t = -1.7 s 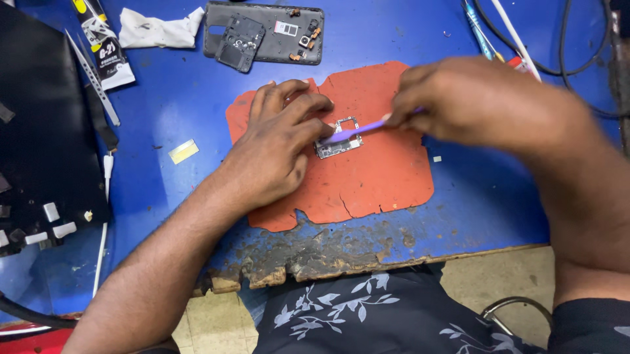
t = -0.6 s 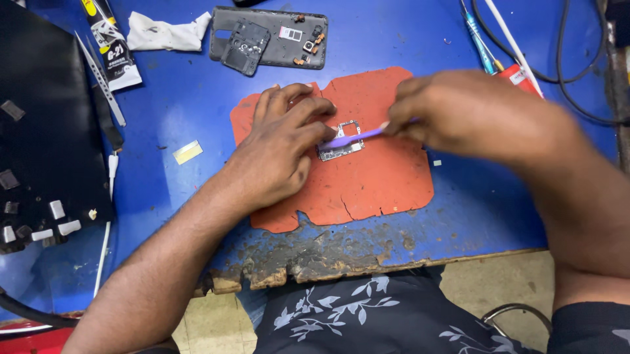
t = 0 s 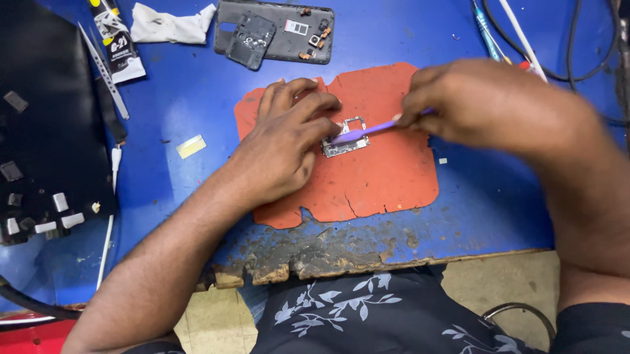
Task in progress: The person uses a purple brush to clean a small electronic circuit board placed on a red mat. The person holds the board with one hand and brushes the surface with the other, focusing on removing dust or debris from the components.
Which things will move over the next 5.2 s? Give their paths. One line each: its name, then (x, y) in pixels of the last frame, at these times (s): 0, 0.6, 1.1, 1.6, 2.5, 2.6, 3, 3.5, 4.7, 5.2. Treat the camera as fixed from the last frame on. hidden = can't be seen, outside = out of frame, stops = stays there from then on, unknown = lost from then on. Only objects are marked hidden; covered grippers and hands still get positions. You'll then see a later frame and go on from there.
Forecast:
purple toothbrush: (377, 128) (383, 125) (365, 139) (375, 137) (383, 124) (366, 135) (364, 137) (377, 129) (380, 127) (362, 142)

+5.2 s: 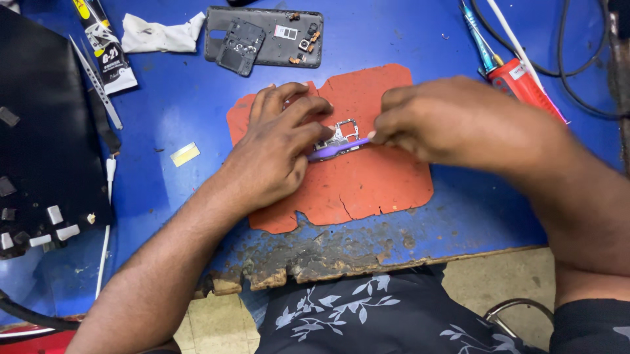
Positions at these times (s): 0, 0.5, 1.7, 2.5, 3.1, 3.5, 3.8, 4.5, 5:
purple toothbrush: (354, 145) (363, 142) (367, 128) (352, 141) (359, 136) (353, 142) (357, 140) (360, 140) (361, 135)

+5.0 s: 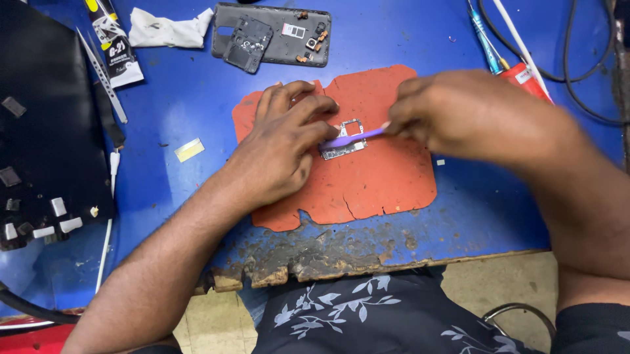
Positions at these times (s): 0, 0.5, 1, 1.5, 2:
purple toothbrush: (367, 135) (375, 132) (360, 142) (380, 132) (370, 142)

